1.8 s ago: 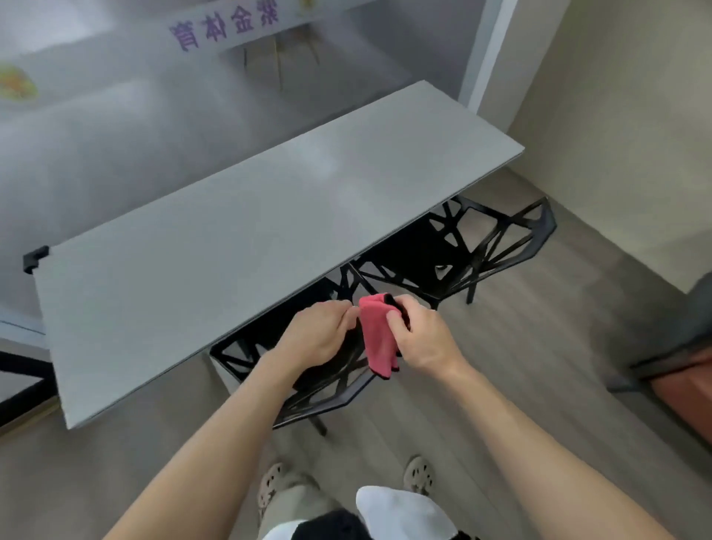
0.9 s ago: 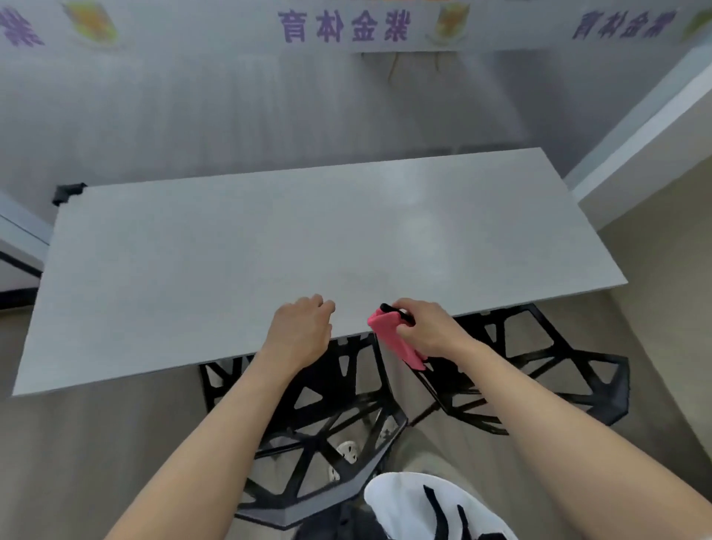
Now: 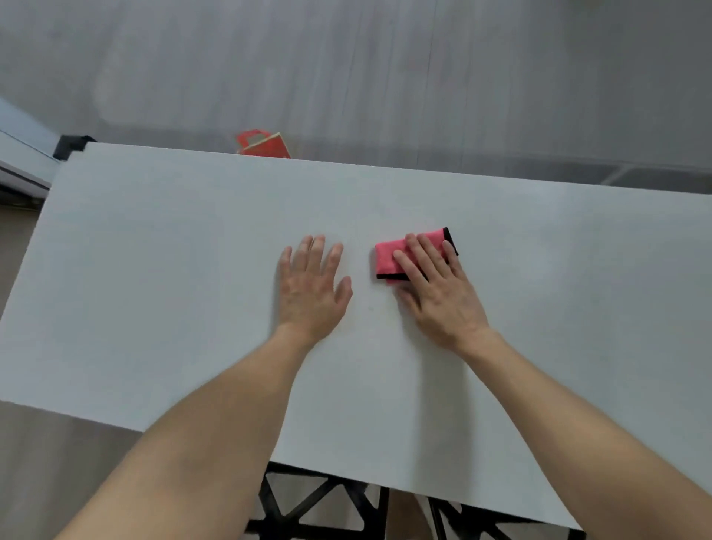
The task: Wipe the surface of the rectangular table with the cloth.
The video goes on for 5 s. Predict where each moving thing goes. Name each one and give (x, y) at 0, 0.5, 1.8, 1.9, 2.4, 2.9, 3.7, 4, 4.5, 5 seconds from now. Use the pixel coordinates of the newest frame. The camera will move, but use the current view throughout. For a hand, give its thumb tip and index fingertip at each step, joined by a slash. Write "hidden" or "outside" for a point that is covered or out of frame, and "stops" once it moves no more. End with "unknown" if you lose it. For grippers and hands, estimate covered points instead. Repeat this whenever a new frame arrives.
pink and grey cleaning cloth: (415, 255) (359, 165) (456, 175) (426, 172) (483, 178) (465, 176) (462, 176) (342, 166) (354, 168) (520, 182)
right hand: (403, 285)/(401, 248) (327, 168)/(349, 156) (428, 166)/(448, 178) (388, 159)/(412, 175) (451, 163)/(472, 185) (433, 165)/(455, 184) (410, 171)/(446, 186) (304, 171)/(332, 168) (306, 170)/(343, 173) (472, 172)/(501, 189)

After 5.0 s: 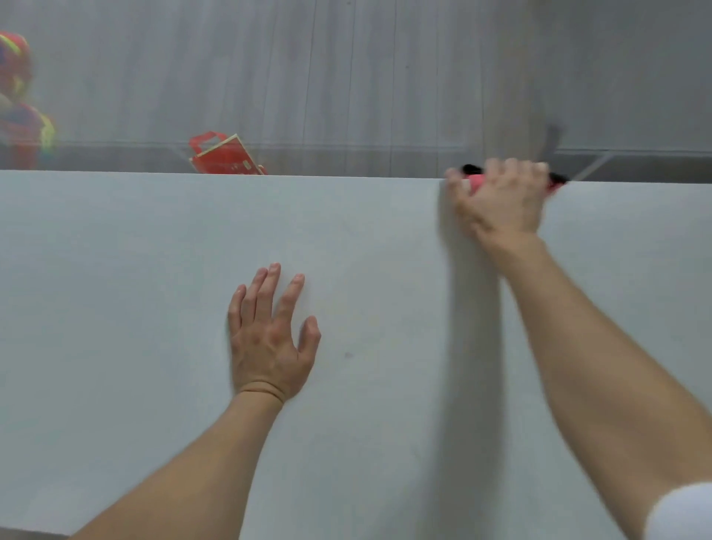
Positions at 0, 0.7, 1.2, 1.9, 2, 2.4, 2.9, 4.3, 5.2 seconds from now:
pink and grey cleaning cloth: (512, 180) (513, 180) (544, 174) outside outside outside outside (643, 200) (697, 198)
left hand: (306, 312)/(293, 272) (306, 312)/(292, 271) (305, 310)/(292, 271) outside outside outside outside (671, 312)/(641, 276) (654, 313)/(617, 282)
right hand: (456, 173)/(490, 188) (480, 178)/(488, 190) (526, 174)/(527, 172) outside outside outside outside (631, 198)/(625, 181) (682, 202)/(674, 181)

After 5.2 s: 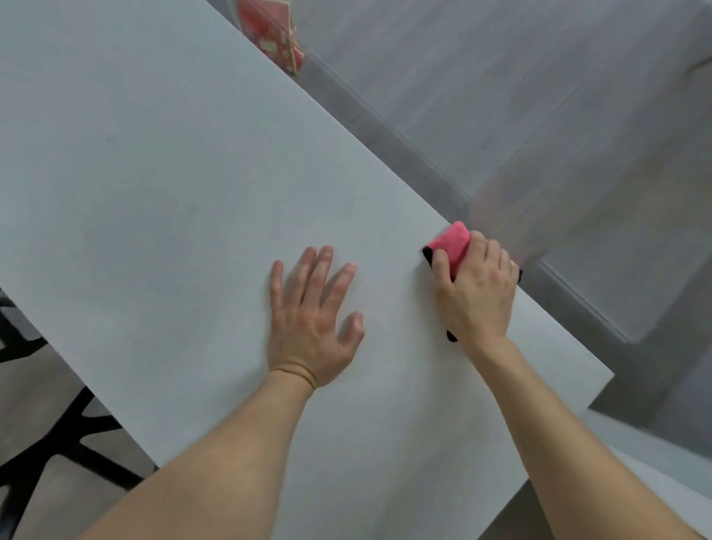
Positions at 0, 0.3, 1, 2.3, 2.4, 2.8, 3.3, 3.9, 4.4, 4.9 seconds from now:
pink and grey cleaning cloth: (467, 262) (355, 157) (383, 183) (405, 204) (445, 238) (495, 279) (573, 346) (562, 347) (573, 361) (557, 347)
left hand: (351, 307)/(343, 262) (349, 305)/(343, 260) (349, 302)/(342, 259) (348, 300)/(342, 259) (347, 302)/(343, 259) (350, 301)/(346, 258) (381, 327)/(389, 287) (451, 385)/(461, 346) stops
right hand: (444, 248)/(473, 243) (324, 136)/(345, 137) (355, 170)/(382, 168) (398, 183)/(403, 189) (446, 222)/(448, 229) (492, 263)/(491, 268) (575, 329)/(575, 334) (562, 328)/(559, 328) (581, 345)/(577, 348) (579, 332)/(574, 339)

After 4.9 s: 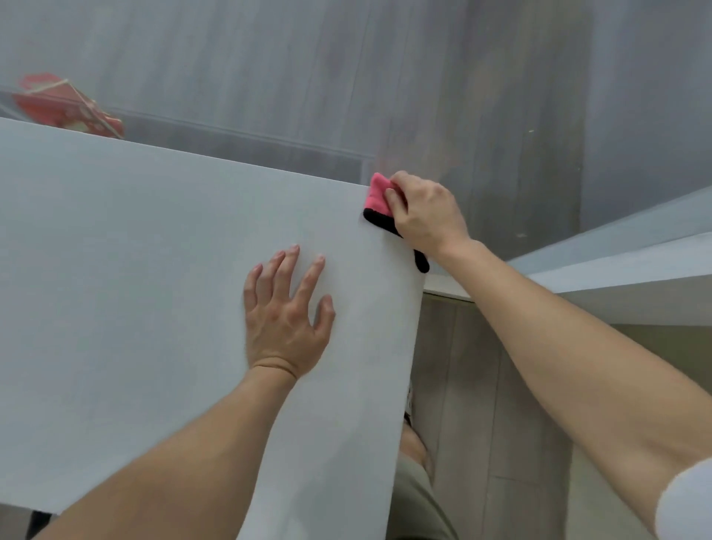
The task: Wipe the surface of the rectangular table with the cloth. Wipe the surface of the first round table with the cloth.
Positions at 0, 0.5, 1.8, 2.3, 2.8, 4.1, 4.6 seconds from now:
pink and grey cleaning cloth: (390, 208) (405, 359) outside hidden hidden outside outside
left hand: (321, 290)/(313, 253) (323, 296)/(310, 257) outside unknown
right hand: (392, 185)/(400, 194) (411, 344)/(413, 344) outside outside unknown

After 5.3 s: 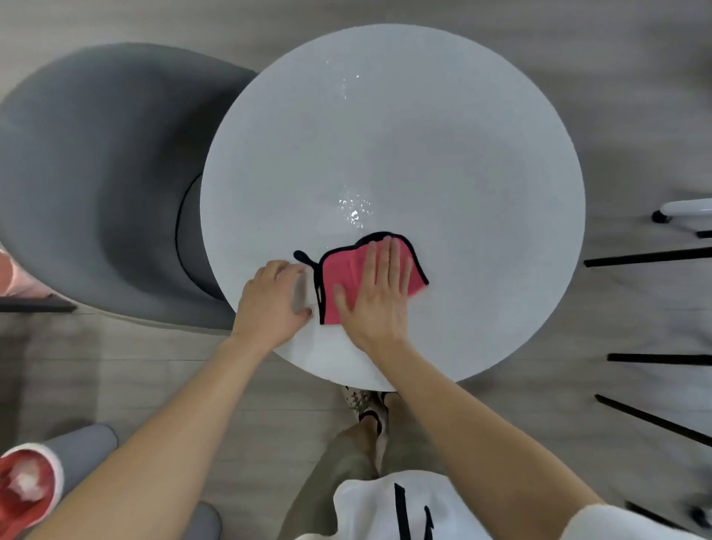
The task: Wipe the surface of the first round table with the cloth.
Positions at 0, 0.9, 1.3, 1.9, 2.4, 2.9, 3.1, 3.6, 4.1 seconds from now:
pink and grey cleaning cloth: (367, 278) (367, 291) (386, 249) (377, 262) (439, 175) (417, 143) (335, 208) (342, 186) (300, 201)
left hand: (309, 314)/(299, 270) (297, 303)/(271, 206) (297, 304)/(270, 206) (294, 302)/(270, 209) (292, 299)/(269, 206) (293, 298)/(266, 206) (295, 296)/(266, 205) (297, 294)/(241, 202) (297, 291)/(220, 221)
right hand: (344, 285)/(379, 248) (332, 295)/(365, 253) (357, 232)/(397, 211) (344, 257)/(374, 220) (401, 168)/(439, 136) (381, 140)/(401, 104) (306, 213)/(312, 171) (312, 182)/(331, 144) (272, 213)/(268, 172)

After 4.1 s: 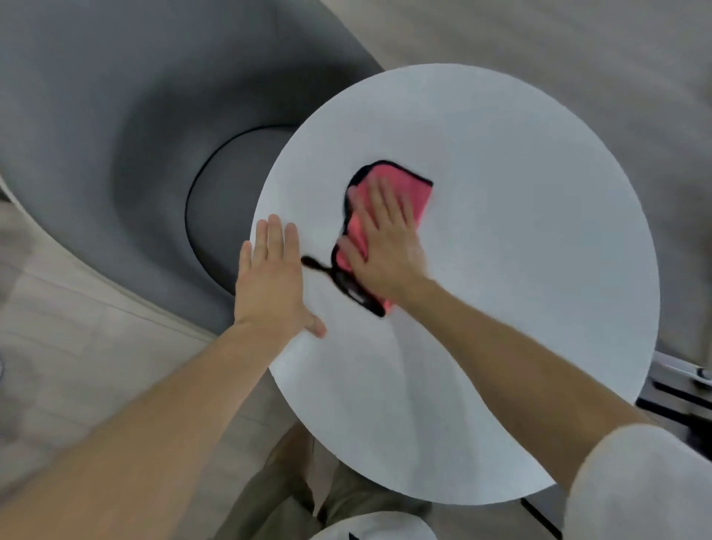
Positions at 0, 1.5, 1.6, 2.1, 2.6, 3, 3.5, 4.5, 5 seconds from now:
pink and grey cleaning cloth: (379, 232) (342, 182) (295, 196) (290, 189) (281, 187) (531, 176) (521, 154) (440, 113) (531, 138)
left hand: (336, 332)/(283, 216) (331, 335)/(257, 224) (334, 334)/(257, 223) (336, 333)/(257, 223) (330, 326)/(257, 219) (367, 242)/(342, 134) (379, 249)/(356, 137) stops
right hand: (343, 231)/(358, 184) (310, 186)/(314, 145) (271, 211)/(253, 176) (261, 205)/(248, 170) (255, 197)/(244, 165) (497, 158)/(538, 143) (494, 142)/(513, 117) (417, 100)/(434, 71) (496, 127)/(523, 100)

